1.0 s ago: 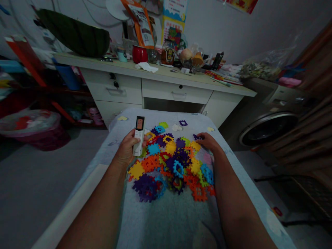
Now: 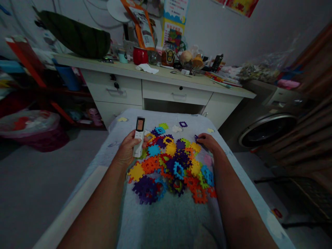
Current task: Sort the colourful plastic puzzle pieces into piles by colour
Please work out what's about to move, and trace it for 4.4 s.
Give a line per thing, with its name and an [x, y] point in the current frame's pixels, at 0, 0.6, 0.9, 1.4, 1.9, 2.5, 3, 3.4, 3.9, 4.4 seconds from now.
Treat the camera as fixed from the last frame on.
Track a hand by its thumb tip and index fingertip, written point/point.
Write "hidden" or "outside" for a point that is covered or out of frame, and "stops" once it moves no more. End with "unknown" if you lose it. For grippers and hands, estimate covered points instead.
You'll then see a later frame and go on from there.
white remote control: [139, 137] [139, 137] [140, 137] [139, 137] [128, 133] [121, 130] [127, 133] [133, 134] [136, 135] [136, 135]
small purple puzzle piece: [198, 138] [190, 130] [187, 126] stops
left hand: [142, 141]/[143, 135] [142, 140]/[142, 134] [143, 140]/[143, 134] [142, 141]/[142, 135] [130, 134]/[130, 128] [124, 135]/[120, 128] [132, 135]/[128, 128] [137, 137]/[136, 131] [139, 137]/[139, 131] [139, 140]/[140, 133]
right hand: [197, 140]/[198, 139] [188, 128]/[191, 129] [187, 124]/[189, 125] [191, 125]/[193, 123] [205, 141]/[205, 139] [198, 149]/[196, 146] [185, 144]/[182, 141] [187, 143]/[184, 140] stops

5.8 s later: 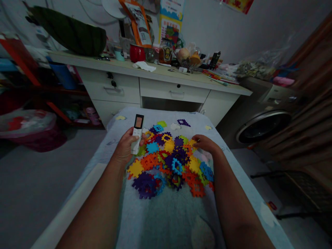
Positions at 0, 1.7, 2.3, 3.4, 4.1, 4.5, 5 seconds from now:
purple square frame puzzle piece: [182, 122] [182, 122] [180, 122] [176, 122] [176, 122] [176, 122] [174, 123]
small purple puzzle piece: [187, 124] [187, 124] [184, 123] [179, 126] stops
yellow puzzle piece: [192, 143] [201, 126] [202, 126] [198, 125] stops
right hand: [194, 146]/[192, 142] [202, 125]/[203, 122] [184, 127]/[181, 122] [200, 128]/[201, 124] [194, 125]/[194, 120] [179, 126]/[179, 122] [178, 128]/[177, 125]

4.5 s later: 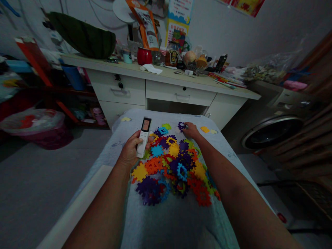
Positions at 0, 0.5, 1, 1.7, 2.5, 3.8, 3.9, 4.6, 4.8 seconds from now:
solid purple square puzzle piece: [184, 145] [184, 145] [183, 145] [190, 130] [187, 128] stops
right hand: [183, 129]/[183, 125] [183, 131]/[181, 129] [186, 145]/[185, 145] [193, 130]/[193, 129] [193, 129]/[193, 126] unknown

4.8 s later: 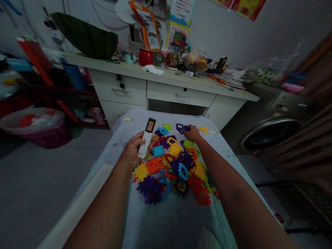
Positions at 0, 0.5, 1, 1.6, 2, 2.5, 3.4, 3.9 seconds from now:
white remote control: [147, 138] [147, 138] [147, 137] [147, 138] [146, 137] [141, 136] [129, 134] [129, 137]
light blue puzzle piece: [163, 131] [163, 131] [163, 131] [163, 131] [163, 131] [163, 131] [171, 127] [202, 133]
left hand: [147, 140]/[152, 133] [146, 142]/[151, 133] [145, 142]/[151, 133] [145, 142]/[151, 133] [145, 142]/[149, 133] [140, 136]/[143, 131] [131, 140]/[127, 131] [131, 142]/[128, 135]
right hand: [185, 132]/[187, 127] [185, 132]/[186, 127] [186, 132]/[186, 126] [187, 131]/[186, 126] [183, 130]/[182, 125] [172, 134]/[169, 132] [174, 128]/[174, 127] [205, 132]/[205, 131]

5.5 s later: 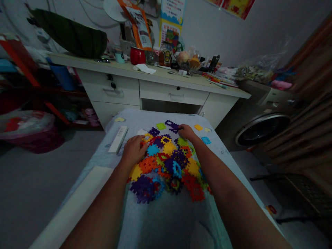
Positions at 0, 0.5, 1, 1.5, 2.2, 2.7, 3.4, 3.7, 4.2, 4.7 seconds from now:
lime green puzzle piece: [161, 126] [161, 126] [161, 126] [161, 126] [160, 127] [159, 132] [205, 142] [188, 142] [194, 144] [209, 156]
left hand: [146, 143]/[145, 137] [151, 145]/[148, 138] [151, 145]/[149, 138] [151, 146]/[149, 138] [151, 146]/[149, 140] [151, 144]/[147, 136] [153, 147]/[154, 142] stops
right hand: [180, 132]/[177, 130] [204, 142]/[206, 137] [181, 136]/[177, 136] [182, 135]/[179, 131] [165, 129]/[160, 123] [161, 140]/[155, 133] [201, 143]/[198, 140] [187, 144]/[183, 139] [194, 146]/[189, 144] [210, 151]/[211, 146]

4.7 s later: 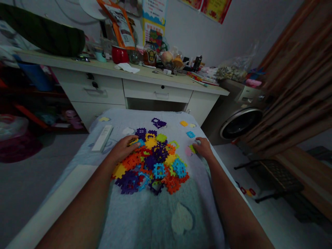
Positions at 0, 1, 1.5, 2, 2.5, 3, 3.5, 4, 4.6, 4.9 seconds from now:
light blue puzzle piece: [190, 134] [188, 130] [188, 127] [188, 130] stops
lime green puzzle piece: [193, 148] [194, 149] [194, 149] [194, 149] [194, 140] stops
left hand: [140, 143]/[139, 138] [139, 142]/[139, 138] [139, 142]/[139, 138] [139, 143]/[138, 138] [141, 145]/[139, 138] [140, 144]/[139, 138] [140, 144]/[139, 137] [139, 144]/[139, 137] [142, 144]/[140, 135] [147, 148]/[146, 139]
right hand: [194, 144]/[195, 139] [183, 125]/[181, 125] [185, 130]/[186, 127] [187, 131]/[191, 128] [190, 144]/[192, 139] [185, 132]/[188, 128] [182, 123]/[186, 120] [182, 123]/[186, 120] [189, 135]/[194, 131] [190, 144]/[194, 138]

